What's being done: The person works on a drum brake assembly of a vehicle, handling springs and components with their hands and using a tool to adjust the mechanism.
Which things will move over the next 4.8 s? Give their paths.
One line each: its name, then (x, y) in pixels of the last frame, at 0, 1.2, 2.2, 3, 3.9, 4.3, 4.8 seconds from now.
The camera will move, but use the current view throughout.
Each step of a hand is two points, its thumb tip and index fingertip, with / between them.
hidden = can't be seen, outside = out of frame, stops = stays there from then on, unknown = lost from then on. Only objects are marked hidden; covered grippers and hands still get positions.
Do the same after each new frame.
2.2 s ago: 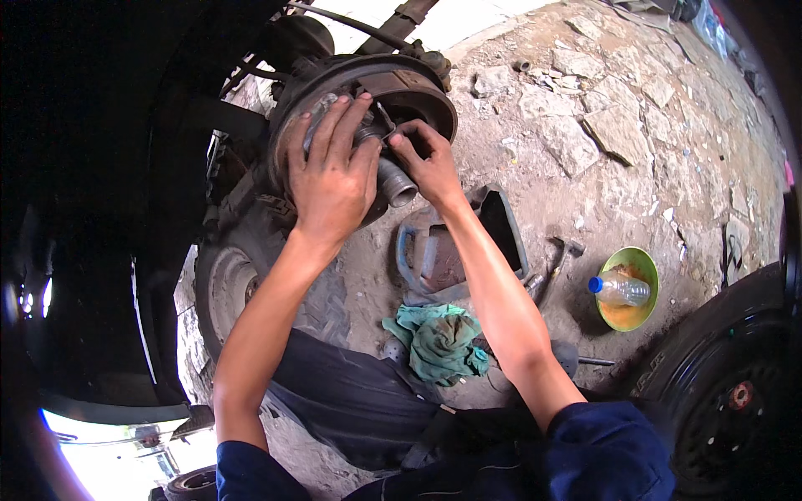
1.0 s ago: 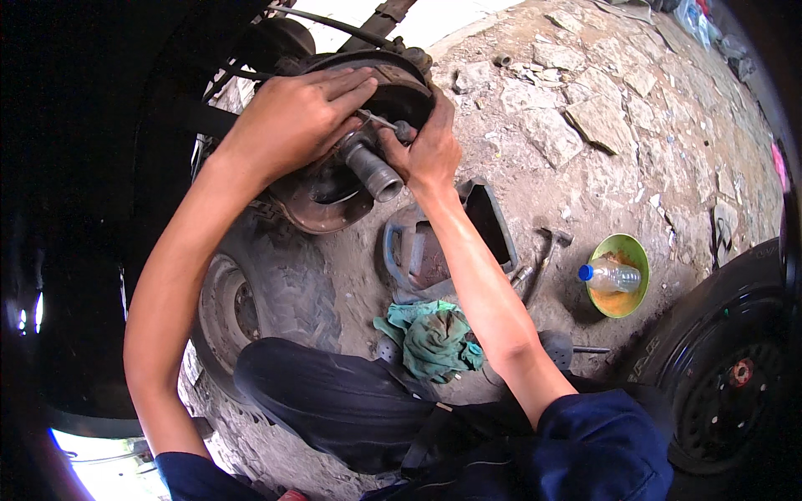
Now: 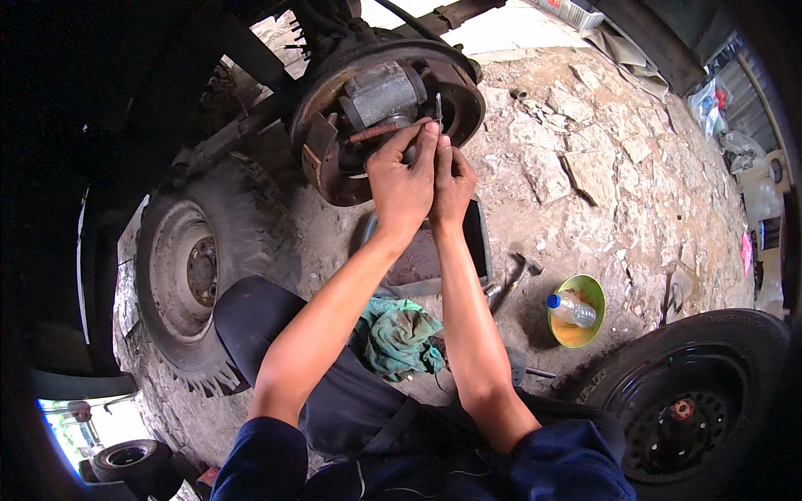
screwdriver with dark handle: (440, 123) (432, 120) (421, 127) (446, 168) (520, 387) (470, 140) (467, 134)
left hand: (434, 129)/(432, 124) (431, 147)/(418, 133) (390, 142)/(391, 126) (395, 139)/(396, 128) (392, 145)/(396, 132) (399, 146)/(400, 137) (423, 171)/(424, 160)
right hand: (440, 140)/(430, 155) (433, 129)/(415, 147) (425, 133)/(418, 153) (449, 167)/(435, 188) (540, 459)/(497, 430) (442, 126)/(441, 142) (435, 125)/(432, 128)

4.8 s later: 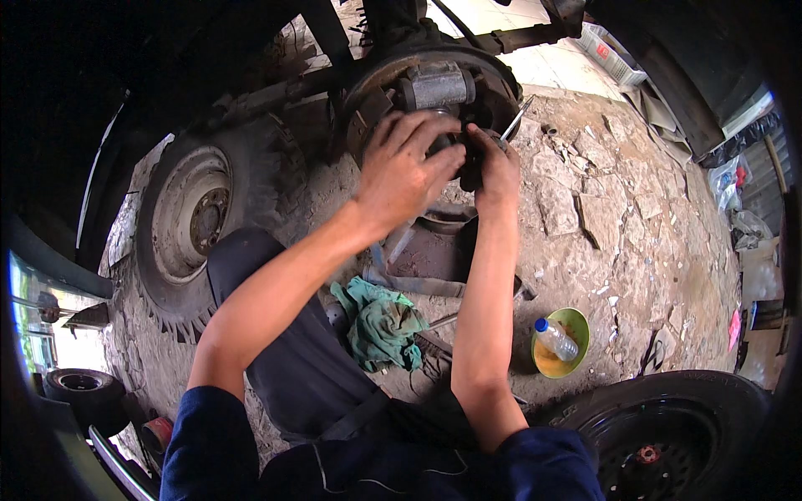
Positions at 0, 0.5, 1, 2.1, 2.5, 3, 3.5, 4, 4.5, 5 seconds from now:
screwdriver with dark handle: (497, 144) (496, 143) (511, 175) (482, 147) (470, 138) (476, 136) (476, 133) stops
left hand: (454, 163)/(457, 153) (429, 119)/(436, 122) (422, 112)/(429, 113) (424, 118)/(434, 119) (464, 111)/(480, 92) (472, 99)/(494, 87) (467, 79)/(494, 81) (475, 82)/(494, 81) stops
right hand: (472, 129)/(468, 131) (469, 123)/(467, 125) (504, 152)/(496, 166) (470, 128)/(544, 142) (457, 120)/(521, 129) (463, 115)/(519, 126) (465, 110)/(518, 124) (468, 108)/(511, 122) (474, 106)/(511, 121) (475, 107)/(508, 119)

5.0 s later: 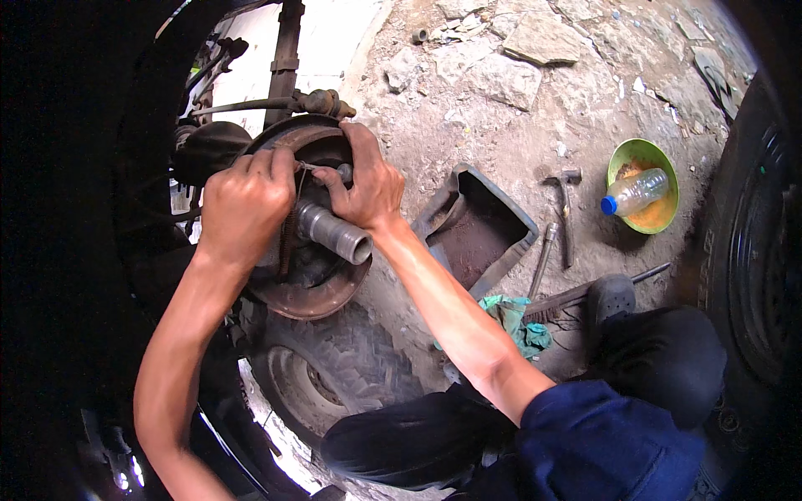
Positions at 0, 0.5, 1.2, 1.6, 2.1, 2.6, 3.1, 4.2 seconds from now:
screwdriver with dark handle: (341, 174) (338, 176) (343, 177) (342, 169) (341, 174) (337, 179) (344, 183) (311, 173)
left hand: (275, 171)/(273, 164) (282, 169)/(274, 168) (281, 168)/(274, 169) (270, 168)/(272, 158) (270, 180)/(271, 166) (261, 177)/(251, 157) (338, 313)/(324, 305) (287, 273)/(245, 279)
right hand: (311, 171)/(347, 126) (309, 171)/(344, 127) (312, 171)/(350, 128) (310, 166)/(352, 117) (309, 177)/(351, 119) (309, 188)/(349, 116) (317, 195)/(358, 116) (316, 194)/(355, 176)

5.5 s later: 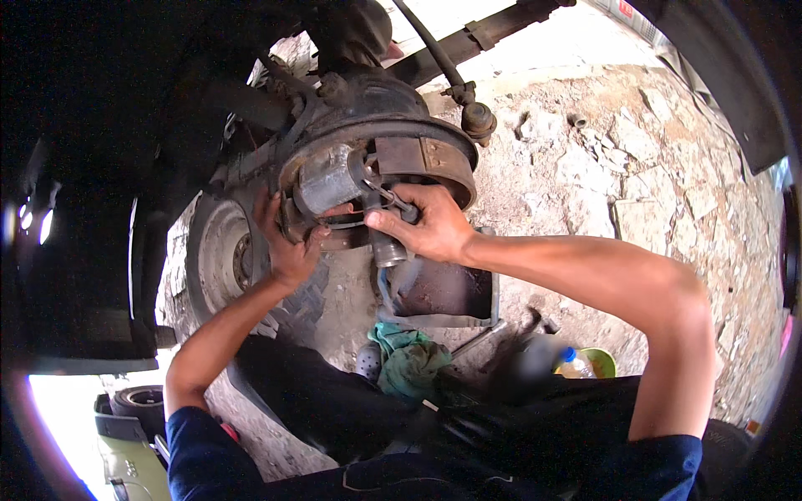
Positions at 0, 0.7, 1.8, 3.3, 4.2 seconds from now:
screwdriver with dark handle: (405, 209) (399, 203) (410, 216) (409, 196) (436, 216)
curved rusty brake shoe: (432, 160) (432, 160) (432, 160) (432, 160) (416, 145)
left hand: (329, 229)/(275, 194) (356, 225)/(334, 213) (381, 224)/(385, 206) (458, 238)/(446, 218) (454, 223)/(427, 195)
right hand: (367, 218)/(392, 217) (361, 213)/(383, 210) (406, 231)/(402, 202) (404, 205)/(411, 203) (385, 188)/(423, 104)

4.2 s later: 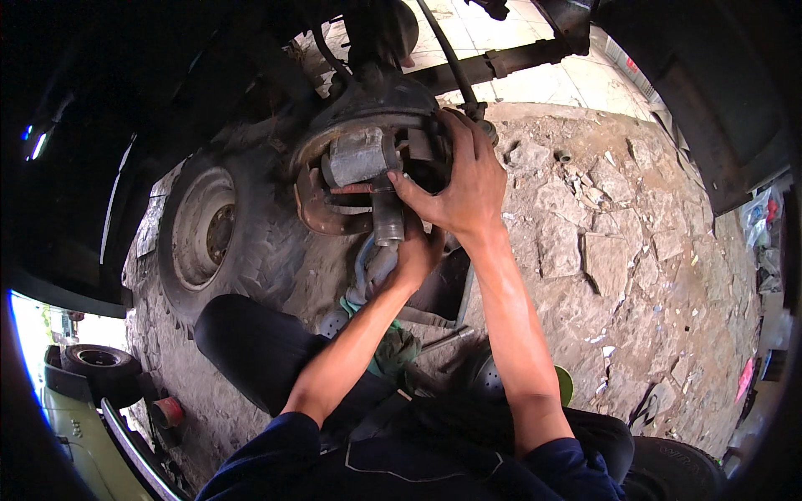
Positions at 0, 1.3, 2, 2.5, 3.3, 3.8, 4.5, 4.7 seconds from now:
screwdriver with dark handle: (424, 215) hidden hidden hidden (419, 208) (399, 199) (407, 207) (405, 200)
curved rusty brake shoe: (434, 143) (423, 155) (421, 158) (416, 150) (441, 155) (441, 155) (434, 153) (432, 153)
left hand: (438, 225)/(420, 195) (426, 204)/(433, 186) (432, 217)/(429, 198) (438, 220)/(422, 189) (438, 214)/(436, 201) (429, 215)/(426, 200) (429, 220)/(428, 202) (433, 220)/(428, 202)
right hand: (398, 174)/(449, 111) (412, 184)/(440, 118) (406, 181)/(441, 112) (410, 176)/(429, 113) (417, 198)/(432, 183) (403, 197)/(410, 181) (402, 202)/(482, 146) (410, 198)/(477, 140)

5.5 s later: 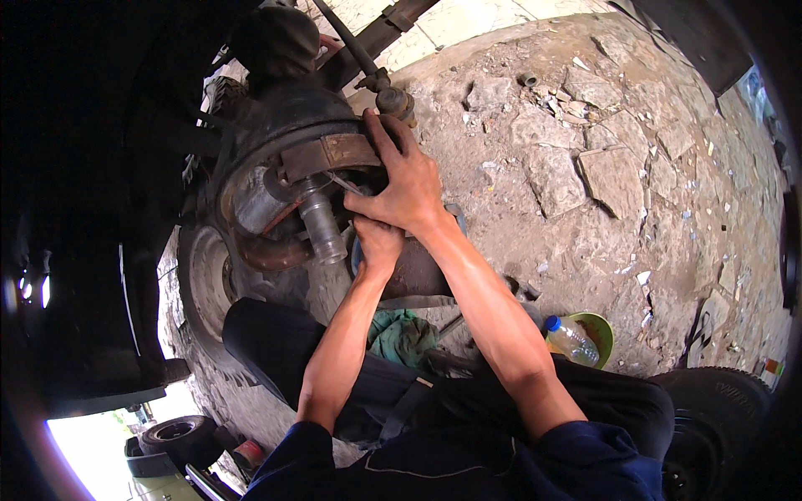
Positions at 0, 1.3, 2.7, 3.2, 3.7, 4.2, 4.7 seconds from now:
screwdriver with dark handle: (355, 190) (339, 192) (349, 193) (353, 186) (348, 194) (364, 189) (453, 215)
curved rusty brake shoe: (338, 152) (332, 144) (347, 148) (351, 149) (345, 152) (354, 148) (363, 138)
left hand: (399, 204)/(390, 196) (391, 207)/(384, 196) (391, 208)/(373, 184) (396, 199)/(381, 179) (400, 206)/(385, 181) (391, 230)/(370, 192) (429, 258)/(423, 234)
right hand: (354, 198)/(371, 108) (344, 201)/(371, 107) (347, 201)/(380, 116) (355, 192)/(381, 110) (353, 197)/(379, 113) (362, 188)/(409, 127) (453, 185)/(449, 201)

